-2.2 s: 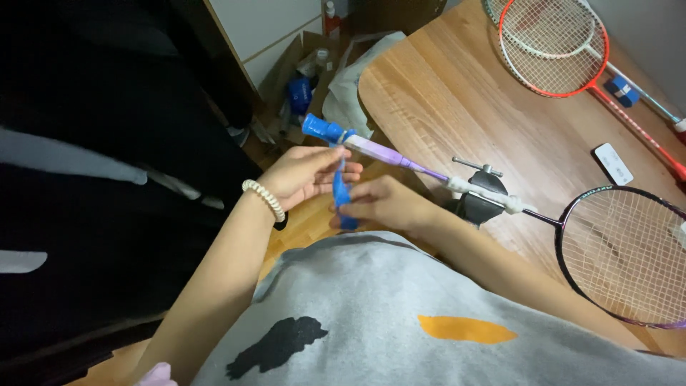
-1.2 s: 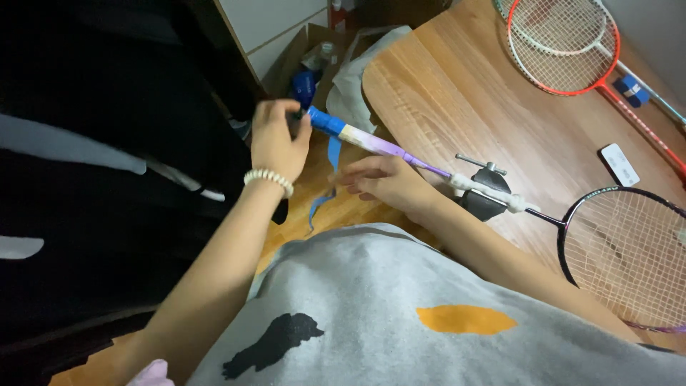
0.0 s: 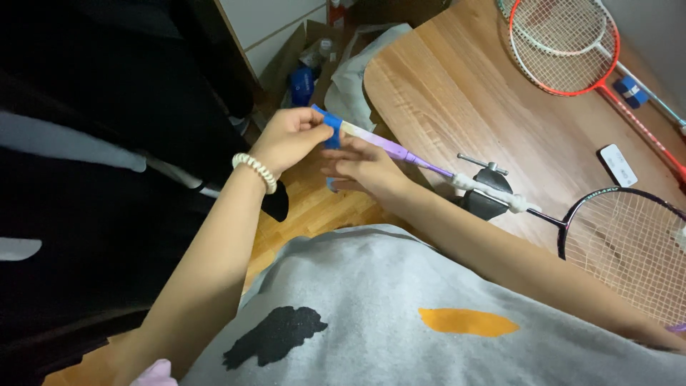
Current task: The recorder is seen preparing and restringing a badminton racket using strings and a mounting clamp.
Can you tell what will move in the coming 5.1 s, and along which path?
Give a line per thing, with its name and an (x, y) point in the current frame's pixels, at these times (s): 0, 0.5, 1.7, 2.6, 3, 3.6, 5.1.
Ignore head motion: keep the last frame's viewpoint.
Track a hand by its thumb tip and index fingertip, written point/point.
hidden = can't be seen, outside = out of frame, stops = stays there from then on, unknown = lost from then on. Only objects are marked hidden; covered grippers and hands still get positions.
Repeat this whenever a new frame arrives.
long blue grip tape strip: (332, 132) (329, 144) (331, 164) (330, 175) (350, 173) (332, 191) (329, 126)
left hand: (329, 131)/(334, 130) (324, 168)/(332, 159) (315, 160)/(327, 161) (321, 136)/(343, 147) (335, 209)/(341, 205) (332, 151)/(351, 160) (353, 104)/(354, 96)
right hand: (337, 164)/(329, 143) (354, 162)/(324, 145) (333, 167)/(313, 165) (332, 194)/(317, 192) (364, 151)/(342, 138) (337, 197)/(322, 162) (342, 151)/(341, 121)

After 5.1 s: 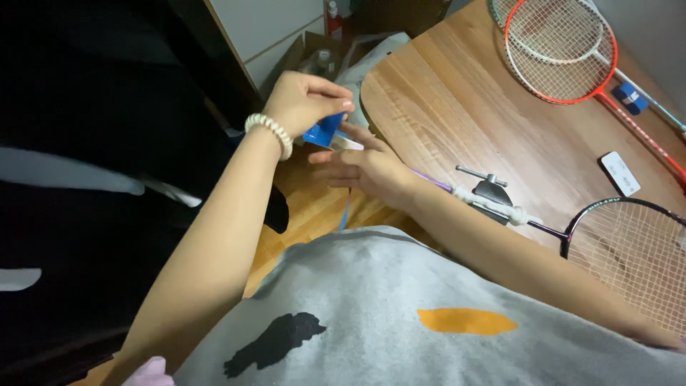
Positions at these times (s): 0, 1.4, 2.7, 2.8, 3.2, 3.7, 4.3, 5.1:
long blue grip tape strip: (325, 130) (346, 181) (329, 189) (327, 188) (335, 198) (349, 180) (319, 190) (323, 139)
left hand: (347, 108)/(348, 100) (339, 207)/(348, 203) (328, 168)/(345, 175) (327, 179)/(340, 180) (316, 226)/(319, 223) (336, 191)/(347, 199) (299, 136)/(306, 132) (330, 122)/(331, 124)
right hand: (338, 154)/(336, 125) (360, 193)/(334, 181) (336, 218)/(318, 219) (337, 201)/(323, 211) (357, 158)/(342, 156) (365, 185)/(346, 172) (350, 226)/(354, 213) (335, 153)/(332, 137)

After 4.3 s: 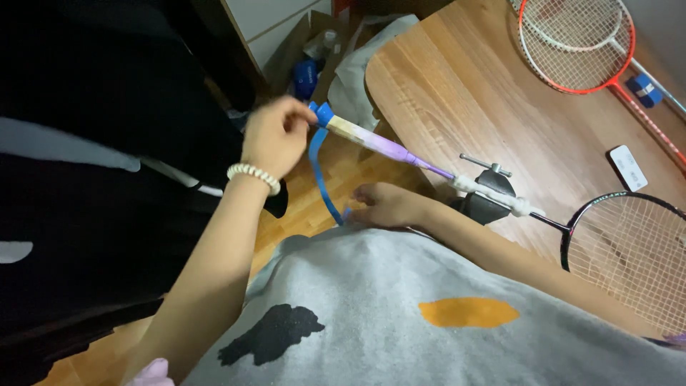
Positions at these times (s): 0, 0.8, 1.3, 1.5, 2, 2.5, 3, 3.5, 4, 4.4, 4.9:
long blue grip tape strip: (320, 177) (327, 124) (330, 131) (335, 136) (326, 156) (334, 170) (342, 164) (322, 181) (321, 169) (340, 171) (307, 168)
left hand: (302, 121)/(309, 117) (334, 108)/(335, 109) (326, 133)/(318, 121) (334, 157)/(338, 161) (312, 124)/(336, 148) (315, 206)/(320, 208) (324, 194)/(329, 204) (325, 146)/(332, 156) (323, 128)/(337, 138) (311, 201)/(308, 208) (305, 125)/(310, 128)
right hand: (351, 215)/(355, 202) (339, 139)/(335, 123) (330, 174)/(315, 161) (344, 147)/(327, 133) (325, 169)/(319, 178) (359, 124)/(341, 125) (361, 120)/(335, 123) (347, 187)/(332, 184) (327, 199)/(314, 208) (361, 124)/(339, 114) (331, 196)/(324, 203)

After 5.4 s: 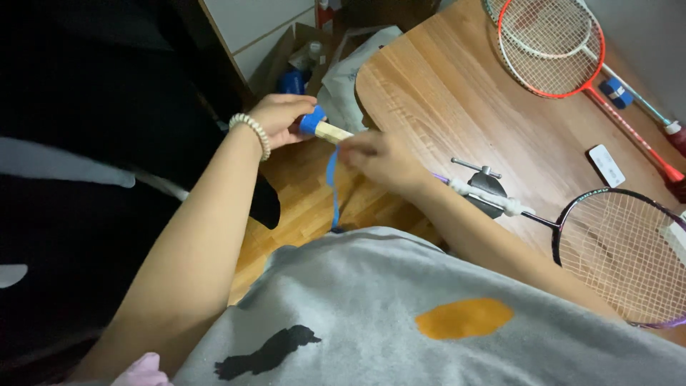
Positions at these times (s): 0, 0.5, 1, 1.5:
long blue grip tape strip: (331, 172) (322, 145) (323, 129) (314, 120)
left hand: (313, 107)/(317, 103) (309, 101)/(319, 91) (310, 153)/(311, 140) (284, 219)/(281, 209)
right hand: (349, 157)/(342, 146) (346, 98)/(333, 104) (348, 86)/(336, 79) (349, 50)/(334, 34)

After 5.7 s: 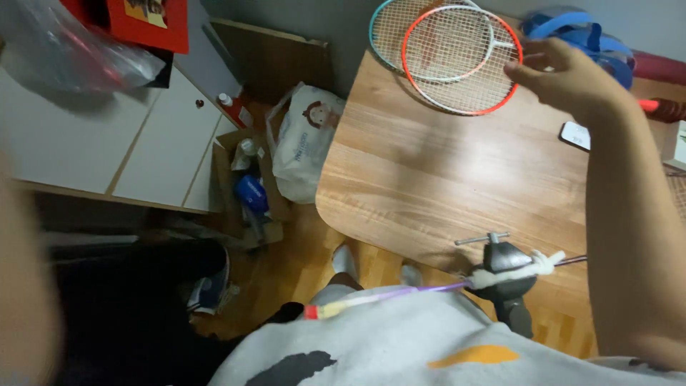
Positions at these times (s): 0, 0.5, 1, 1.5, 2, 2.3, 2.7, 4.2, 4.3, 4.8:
thin white racket string: hidden hidden hidden hidden (448, 185) (449, 178) (458, 155) (492, 125) (491, 126) (458, 147)
left hand: (129, 3)/(121, 4) (451, 172)/(440, 150) (423, 168)/(427, 158) (406, 197)/(411, 194) (445, 189)/(439, 183) (447, 173)/(439, 175) (454, 144)/(457, 153) (483, 166)/(473, 162) (481, 164)/(472, 163) (440, 127)/(442, 135)
right hand: (506, 72)/(526, 52) (481, 151)/(476, 146) (472, 137)/(467, 127) (444, 168)/(445, 164) (445, 162)/(443, 185) (457, 140)/(455, 169) (467, 139)/(459, 162) (524, 65)/(535, 44) (522, 65)/(525, 43) (474, 149)/(456, 165)

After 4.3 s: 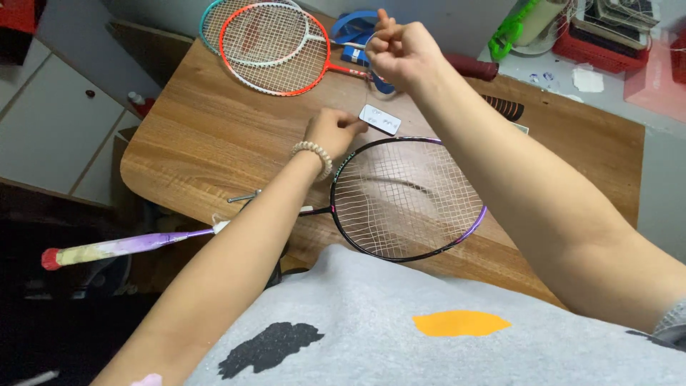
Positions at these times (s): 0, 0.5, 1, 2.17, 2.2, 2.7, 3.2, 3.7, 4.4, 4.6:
thin white racket string: (369, 88) (341, 110) (327, 105) (304, 125) (300, 123) (326, 87) (330, 113) (326, 110) (303, 108) (315, 117)
left hand: (365, 123)/(360, 124) (330, 98)/(334, 105) (303, 62)/(300, 68) (247, 84)/(256, 90) (237, 82)/(247, 88) (281, 100)/(290, 105) (351, 127)/(359, 130) (346, 126)/(349, 120) (215, 75)/(219, 69) (277, 98)/(287, 104)
right hand: (380, 29)/(379, 10) (339, 105)/(335, 125) (347, 114)/(344, 121) (338, 149)/(345, 144) (338, 147)/(346, 142) (343, 90)/(345, 102) (351, 80)/(347, 71) (376, 108)/(369, 104) (348, 120)/(355, 131) (359, 93)/(355, 107)

